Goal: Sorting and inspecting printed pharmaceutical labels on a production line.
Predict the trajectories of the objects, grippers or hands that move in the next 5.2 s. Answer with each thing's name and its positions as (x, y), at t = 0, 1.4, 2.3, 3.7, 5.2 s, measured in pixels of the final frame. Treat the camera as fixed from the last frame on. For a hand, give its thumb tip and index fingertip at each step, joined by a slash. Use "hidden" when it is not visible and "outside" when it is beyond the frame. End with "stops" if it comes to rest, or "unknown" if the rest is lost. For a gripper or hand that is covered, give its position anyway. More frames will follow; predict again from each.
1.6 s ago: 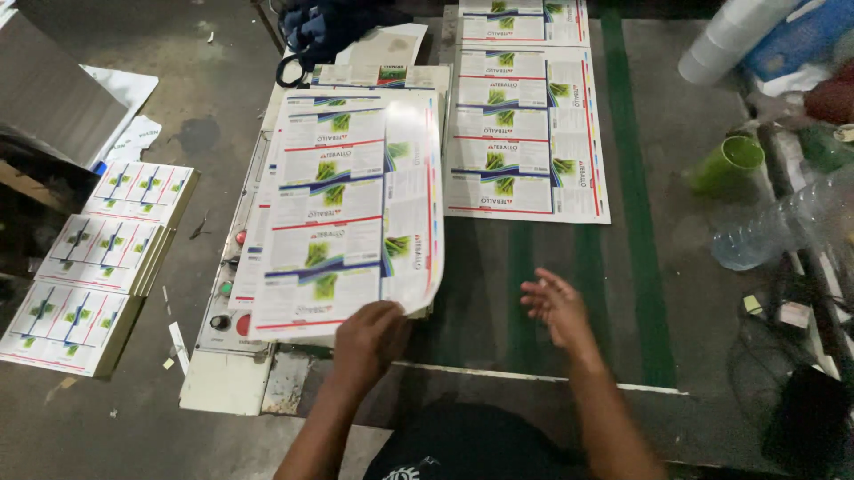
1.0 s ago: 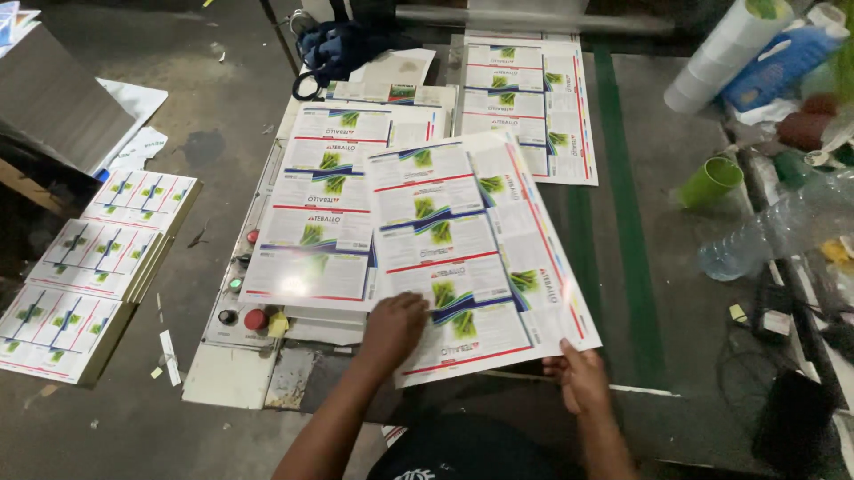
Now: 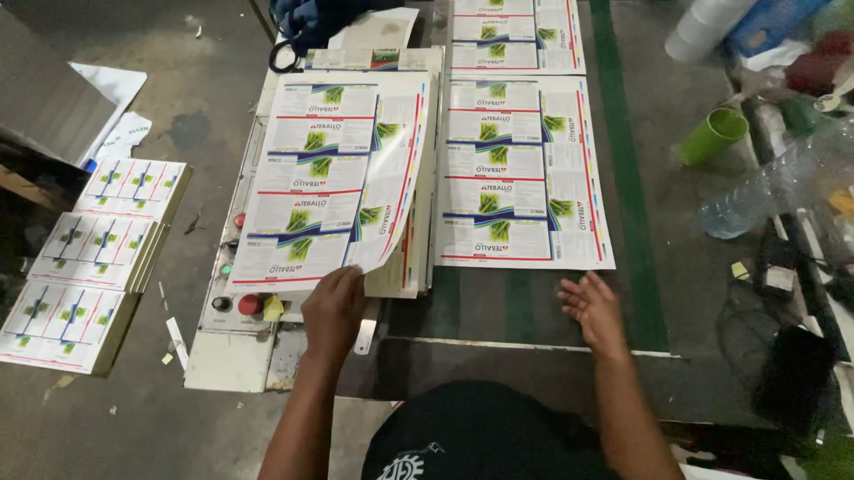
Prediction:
printed label sheet: (334, 184) (555, 351) (514, 426) stops
printed label sheet: hidden (321, 250) (433, 463) (565, 321) (574, 192)
printed label sheet: hidden hidden (310, 204) (314, 259) (436, 469)
left hand: (361, 281)/(359, 270) (383, 310)/(365, 279) (448, 389)/(446, 380) (372, 296)/(367, 298) (503, 407)/(500, 373)
right hand: (585, 278)/(580, 272) (646, 382)/(643, 371) (523, 386)/(521, 356) (600, 375)/(595, 365) (521, 359)/(508, 347)

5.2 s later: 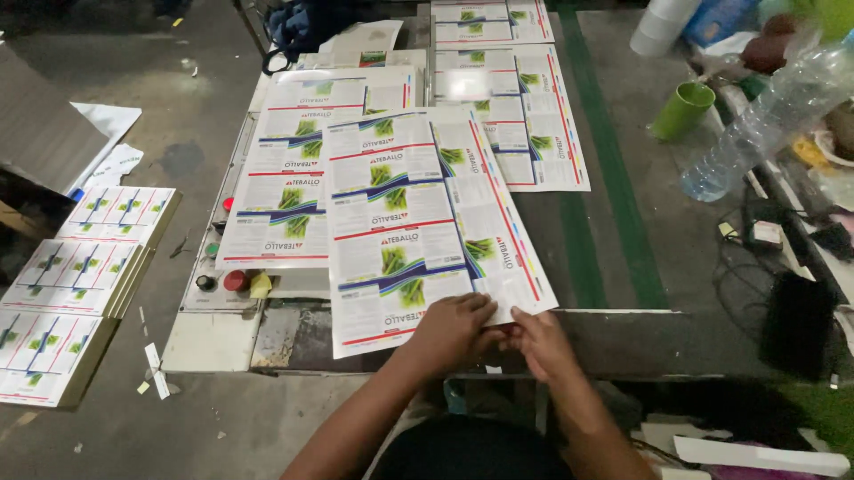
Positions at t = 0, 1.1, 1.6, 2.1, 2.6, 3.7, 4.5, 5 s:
printed label sheet: (430, 227) (530, 212) (552, 76) (552, 76) (552, 76) (552, 76) (552, 76) hidden
printed label sheet: (300, 167) (345, 191) (370, 203) (444, 248) (542, 248) (529, 191) (526, 72) (526, 72)
printed label sheet: hidden (267, 163) (267, 163) (267, 163) (267, 163) (369, 207) (486, 256) (566, 248)
left hand: (498, 339)/(492, 309) (384, 271)/(383, 265) (408, 284)/(406, 271) (497, 352)/(494, 322) (383, 273)/(353, 238) (405, 291)/(405, 277) (421, 280)/(416, 263) (367, 281)/(351, 250)
right hand: (513, 311)/(501, 304) (593, 309)/(588, 300) (577, 279)/(581, 269) (518, 323)/(508, 317) (621, 337)/(614, 330) (585, 277)/(578, 269) (568, 335)/(558, 328) (624, 344)/(618, 335)

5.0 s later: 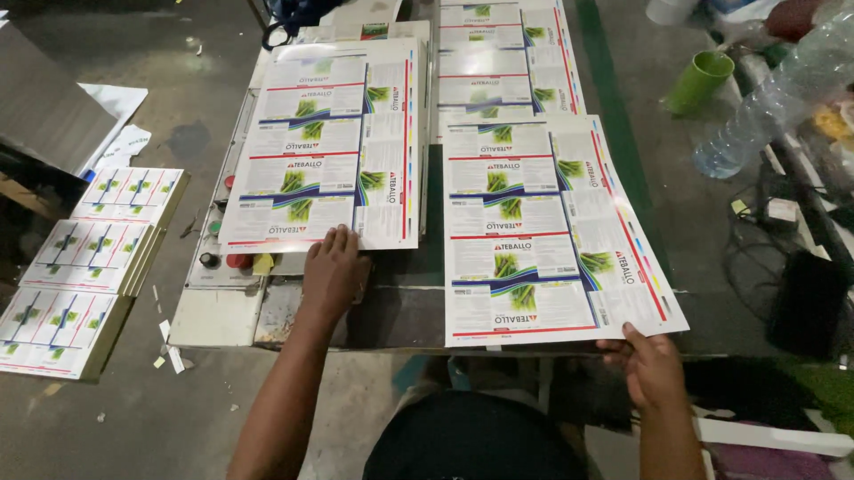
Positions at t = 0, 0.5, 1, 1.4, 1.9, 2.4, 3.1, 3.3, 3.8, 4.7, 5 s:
printed label sheet: (554, 229) (536, 219) (507, 52) (507, 52) (507, 52) (507, 52) (507, 52) (507, 52) (507, 52) hidden hidden
printed label sheet: (327, 144) (350, 168) (385, 203) (448, 240) (540, 228) (555, 230) (535, 204) (494, 55) stops
printed label sheet: hidden (261, 152) (261, 152) (261, 152) (261, 152) (321, 145) (355, 213) (359, 222) (426, 266) (550, 241) (548, 244)
printed label sheet: hidden hidden hidden hidden hidden hidden (249, 174) (249, 174) (249, 174) (322, 147) (330, 176)
left hand: (365, 264)/(349, 232) (379, 251)/(379, 245) (427, 285)/(427, 275) (509, 336)/(503, 325) (378, 243)/(359, 217) (357, 245)/(353, 241) (411, 281)/(407, 280) (416, 284)/(414, 276) (508, 335)/(500, 323) (359, 250)/(351, 235) (368, 244)/(366, 240)
right hand: (627, 325)/(622, 316) (598, 313)/(591, 307) (587, 290)/(585, 275) (529, 315)/(515, 311) (613, 318)/(606, 309) (627, 324)/(620, 314) (585, 273)/(579, 267) (587, 268)/(583, 260) (527, 319)/(516, 317) (645, 324)/(639, 318) (638, 326)/(633, 320)

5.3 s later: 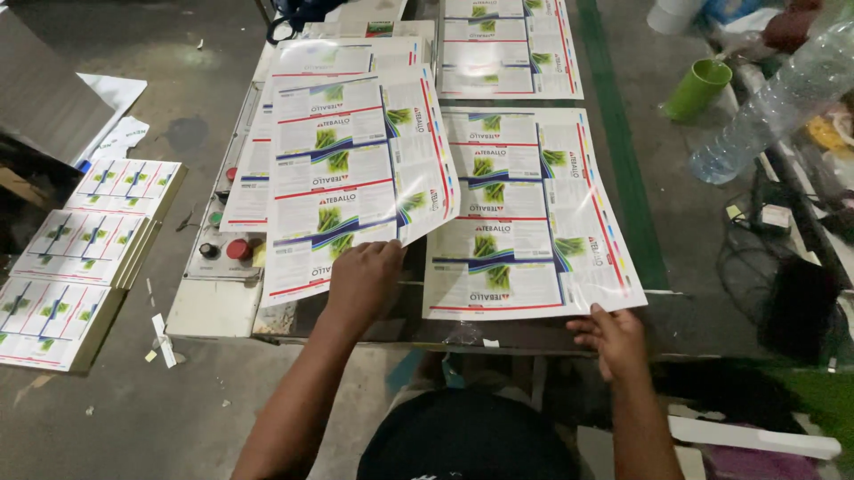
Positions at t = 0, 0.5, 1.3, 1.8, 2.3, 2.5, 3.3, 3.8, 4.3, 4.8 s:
printed label sheet: (528, 213) (516, 62) (516, 62) (516, 62) (516, 62) (516, 62) (516, 62) (516, 62) hidden hidden
printed label sheet: (358, 184) (364, 203) (489, 230) (554, 231) (534, 217) (534, 198) (503, 47) stops
printed label sheet: (256, 140) (256, 140) (256, 140) (256, 140) (359, 183) (366, 192) (429, 238) (478, 237) (504, 243) (512, 242)
printed label sheet: hidden hidden hidden hidden (273, 148) (273, 148) (273, 148) (273, 148) (273, 148) (327, 143)
left hand: (399, 257)/(393, 257) (418, 274)/(415, 264) (396, 243)/(392, 230) (370, 242)/(362, 225) (396, 260)/(394, 255) (406, 272)/(405, 262) (497, 341)/(485, 326) (381, 249)/(364, 223) (373, 251)/(356, 234) (362, 244)/(362, 232)
right hand: (596, 307)/(590, 302) (585, 276)/(583, 264) (592, 311)/(585, 304) (628, 325)/(624, 318) (591, 314)/(585, 311) (582, 278)/(575, 275) (527, 312)/(514, 307) (589, 311)/(581, 306) (600, 320)/(595, 313) (611, 320)/(605, 313)

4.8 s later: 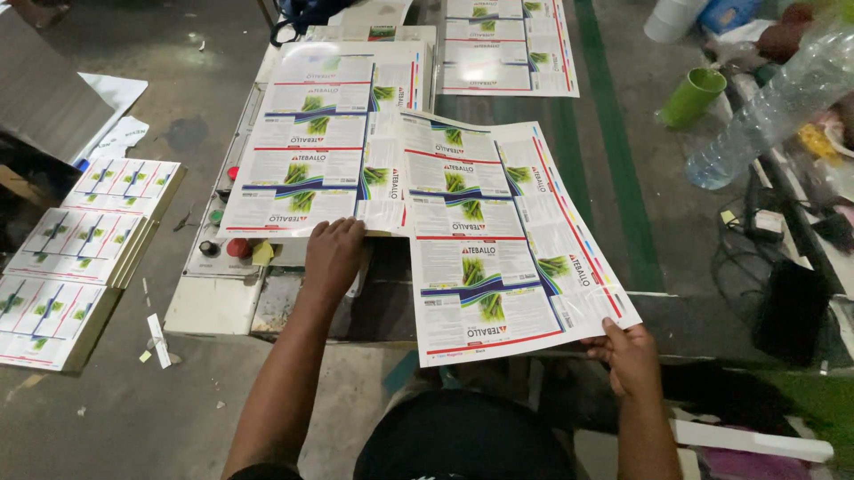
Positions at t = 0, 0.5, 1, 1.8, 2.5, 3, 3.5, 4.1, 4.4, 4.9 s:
printed label sheet: (510, 240) (524, 223) (512, 135) outside outside outside outside outside hidden hidden
printed label sheet: (328, 139) (316, 136) (329, 107) outside (504, 58) (518, 33) outside stops
printed label sheet: hidden hidden hidden (270, 120) (270, 120) (343, 115) (348, 99) (442, 158) (504, 170) (527, 163)
printed label sheet: hidden hidden hidden hidden hidden hidden hidden (342, 69) (342, 69) (359, 62)
left hand: (360, 243)/(360, 231) (352, 234)/(355, 233) (350, 243)/(357, 224) (421, 231)/(425, 214) (419, 225)/(403, 203) (390, 243)/(386, 230) (378, 198)/(377, 192) (479, 252)/(476, 238) (407, 231)/(392, 205) (378, 217)/(377, 214)
right hand: (606, 320)/(601, 313) (620, 313)/(617, 304) (589, 214)/(584, 208) (491, 221)/(487, 210) (571, 259)/(571, 251) (564, 226)/(561, 222) (557, 202)/(558, 199) (531, 261)/(522, 260) (591, 263)/(585, 261) (601, 264)/(597, 262)

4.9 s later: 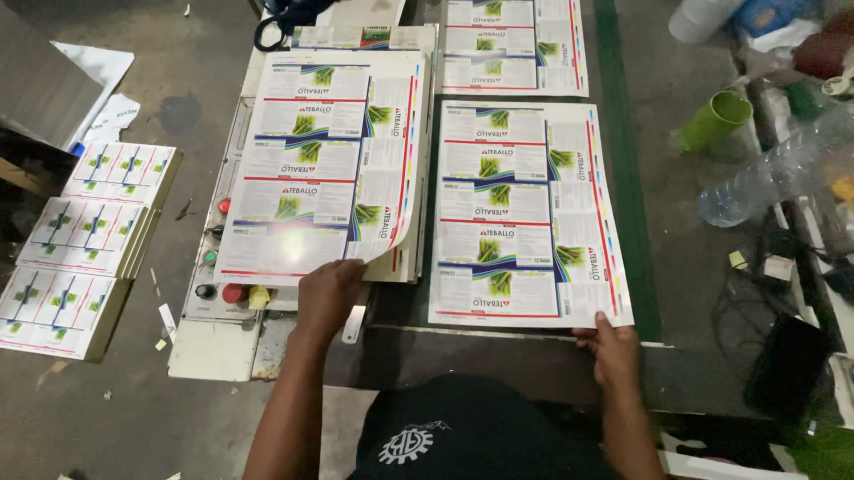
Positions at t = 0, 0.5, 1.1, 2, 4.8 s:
printed label sheet: (528, 213) (522, 163) (508, 120) (508, 120) hidden
printed label sheet: (324, 167) (324, 172) (400, 226) (543, 252) (527, 70)
printed label sheet: hidden hidden (274, 169) (319, 171) (549, 223)
left hand: (363, 275)/(362, 269) (360, 267)/(358, 261) (494, 336)/(487, 316) (361, 284)/(365, 272) unknown
right hand: (601, 314)/(598, 308) (583, 256)/(576, 253) (508, 310)/(495, 301) (629, 350)/(632, 336) (606, 323)/(603, 314)

